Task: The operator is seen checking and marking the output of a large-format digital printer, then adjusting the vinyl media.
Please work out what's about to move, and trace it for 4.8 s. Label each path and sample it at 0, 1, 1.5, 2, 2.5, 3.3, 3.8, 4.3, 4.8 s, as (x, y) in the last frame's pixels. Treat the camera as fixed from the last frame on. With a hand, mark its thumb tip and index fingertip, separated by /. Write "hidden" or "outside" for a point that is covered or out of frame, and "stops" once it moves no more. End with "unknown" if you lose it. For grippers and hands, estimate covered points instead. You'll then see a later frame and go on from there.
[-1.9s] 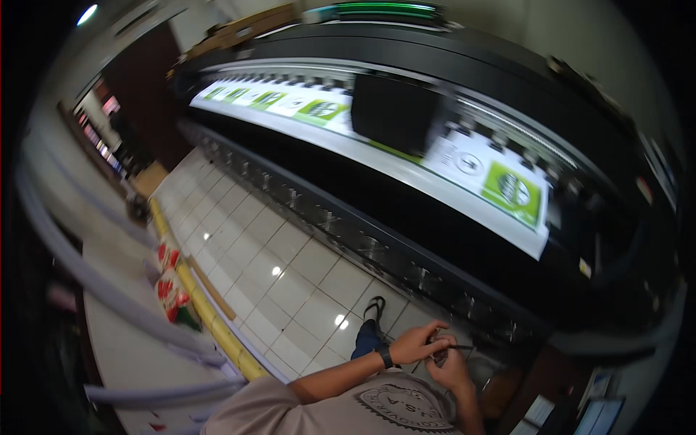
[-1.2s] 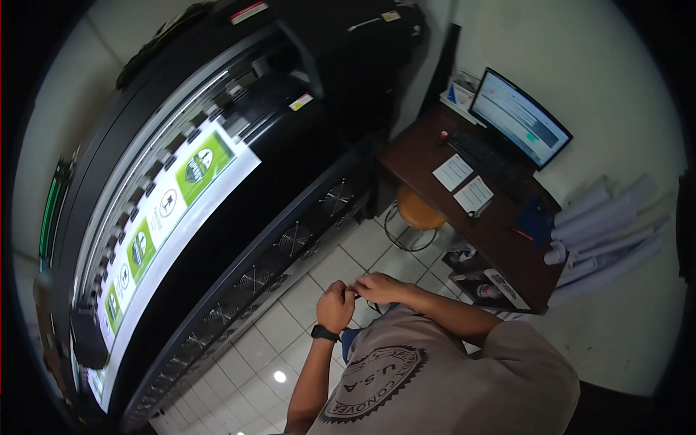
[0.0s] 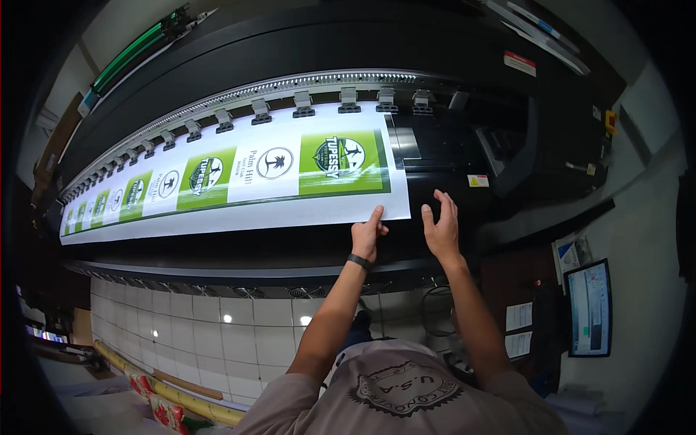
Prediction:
green and white printed vinyl banner: (223, 179) (244, 169) (219, 174) (213, 189) (220, 180) (238, 172) (223, 200) (220, 184) (224, 181)
left hand: (379, 207)/(380, 215) (379, 214)/(383, 220) (386, 212)/(389, 218) (390, 213)/(393, 218) (389, 215)/(393, 223) (388, 225)/(389, 231) (314, 236)/(321, 231) (258, 227)/(265, 223) (260, 228)/(270, 225)
right hand: (428, 207)/(439, 192) (415, 162)/(415, 148) (425, 242)/(421, 235) (417, 262)/(421, 262) stops

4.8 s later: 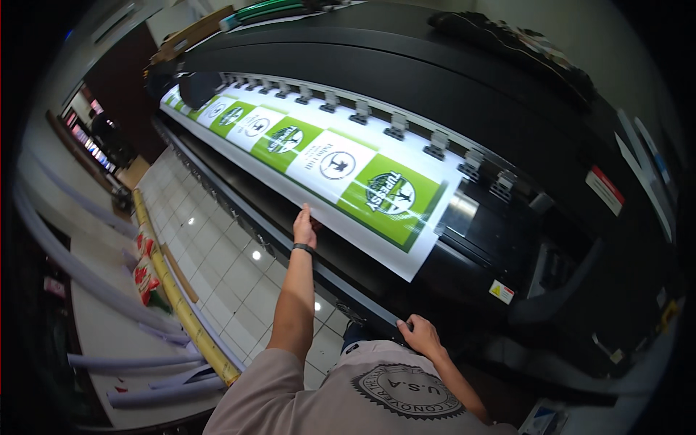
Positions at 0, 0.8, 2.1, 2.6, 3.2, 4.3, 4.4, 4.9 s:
green and white printed vinyl banner: (296, 150) (295, 152) (281, 149) (278, 146) (278, 152) stops
left hand: (304, 203)/(314, 207) (307, 208)/(320, 210) (398, 267)/(400, 266) (398, 267)/(400, 268) (398, 266)/(402, 268) (395, 269)/(398, 272) stops
right hand: (401, 322)/(411, 326) (405, 289)/(406, 290) (407, 274)/(404, 282) (407, 274)/(404, 283) (407, 274)/(404, 283) (403, 277)/(403, 288) stops

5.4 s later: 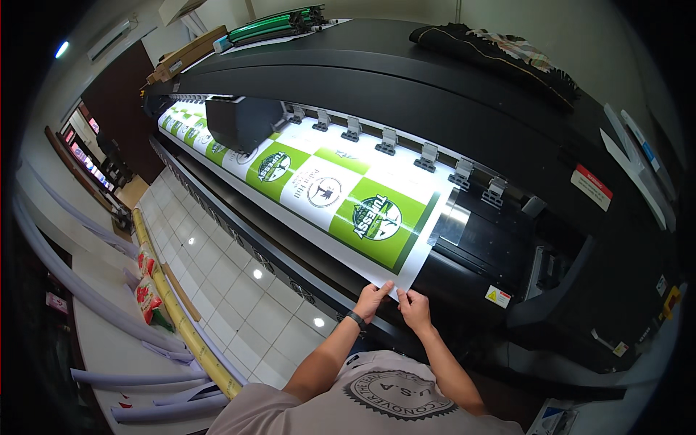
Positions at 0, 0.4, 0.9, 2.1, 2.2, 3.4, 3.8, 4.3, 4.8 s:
green and white printed vinyl banner: (277, 171) (276, 171) (275, 171) (271, 171) (271, 171) (319, 152) stops
left hand: (391, 282)/(393, 286) (390, 280)/(394, 283) (391, 281)/(395, 283) (392, 284)/(397, 284) (392, 284)/(397, 284) (245, 272)/(253, 276) (181, 231)/(185, 234) (172, 285)/(175, 291) (155, 204)/(156, 209)
right hand: (400, 290)/(399, 298) (400, 290)/(400, 301) (400, 290)/(400, 300) (402, 291)/(403, 304) (402, 291)/(403, 304) (319, 261)/(328, 272) (239, 213)/(249, 211) (187, 173)/(194, 171) (177, 157)/(183, 158)

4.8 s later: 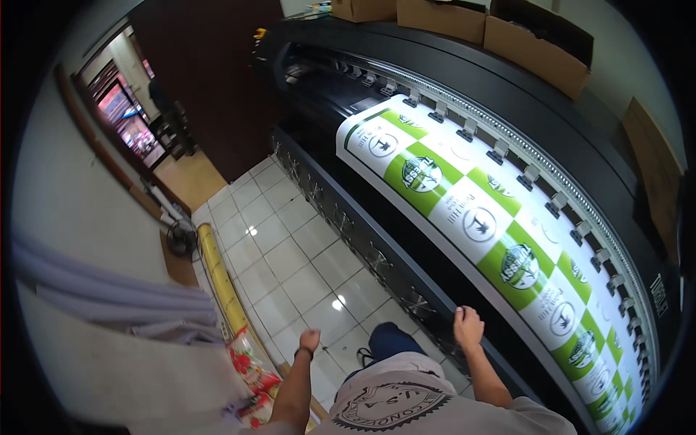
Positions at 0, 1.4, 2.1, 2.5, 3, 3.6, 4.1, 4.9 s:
green and white printed vinyl banner: (511, 245) (436, 176) (432, 195) (441, 195) (455, 201) (424, 184) (430, 170) (444, 186)
left hand: (319, 330)/(317, 336) (342, 167)/(341, 172) (344, 169)/(339, 174) (346, 169)/(340, 175) (346, 172)/(341, 176) (349, 169)/(349, 177) (346, 166)/(345, 176) (344, 170)/(337, 175)
right hand: (460, 309)/(464, 308) (349, 170)/(349, 172) (384, 208)/(385, 207) (384, 206)/(382, 204) (384, 207)/(386, 203) (402, 223)/(402, 223) (398, 220)/(398, 218) (385, 207)/(385, 206)

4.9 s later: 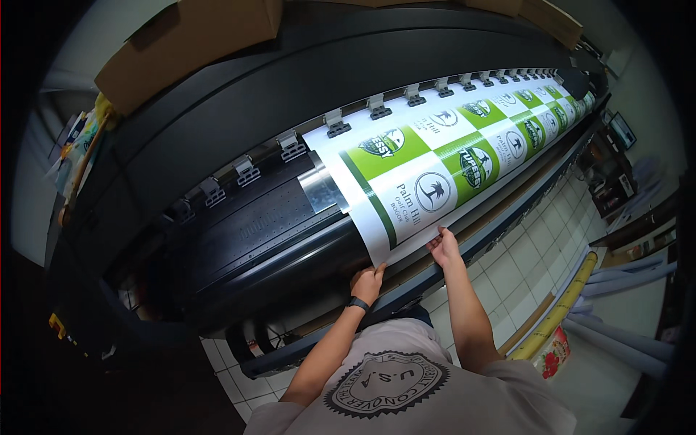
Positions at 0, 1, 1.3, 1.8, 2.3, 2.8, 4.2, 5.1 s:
green and white printed vinyl banner: (473, 150) (478, 149) (479, 148) (475, 148) (445, 139) (445, 139) (445, 139) (553, 110)
left hand: (386, 264)/(377, 277) (382, 266)/(371, 275) (381, 267)/(372, 277) (376, 269)/(372, 272) (379, 277)/(372, 281) (491, 233)/(481, 216) (576, 140)/(571, 137) (557, 140)/(550, 141)
right hand: (439, 225)/(433, 225) (433, 228)/(428, 225) (435, 227)/(429, 225) (434, 228)/(428, 225) (440, 234)/(435, 236) (527, 250)/(521, 253) (607, 179)/(605, 180) (582, 121)/(577, 120)

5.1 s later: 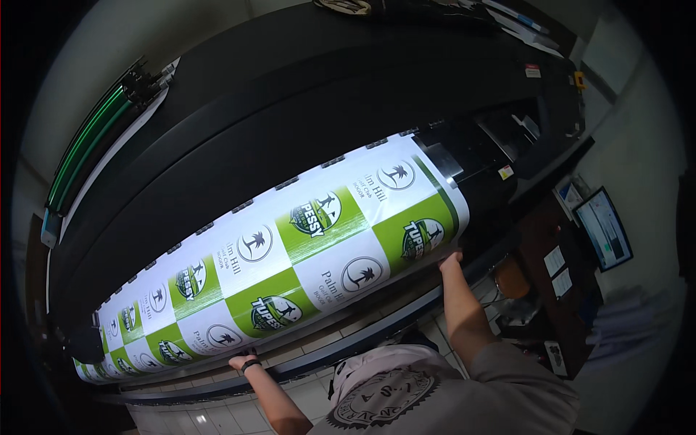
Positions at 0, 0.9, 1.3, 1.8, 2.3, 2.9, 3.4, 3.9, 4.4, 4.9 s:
green and white printed vinyl banner: (261, 281) (203, 317) (198, 311) (199, 312) (198, 310) (197, 311) (194, 300) (232, 295) (235, 291) (241, 289)
left hand: (227, 354)/(229, 344) (237, 363)/(247, 353) (238, 361)/(248, 350) (238, 358)/(253, 349) (230, 360)/(241, 359) (238, 373)/(229, 394) (240, 373)/(230, 394) (235, 378)/(226, 398) (234, 379)/(224, 399) (229, 376)/(222, 396)
right hand: (456, 241)/(446, 236) (442, 243)/(448, 241) (436, 244)/(443, 242) (400, 237)/(408, 234) (400, 238)/(408, 236) (397, 238)/(405, 236) (416, 240)/(424, 239) (433, 251)/(438, 249) (437, 250)/(441, 246) (434, 260)/(440, 256)

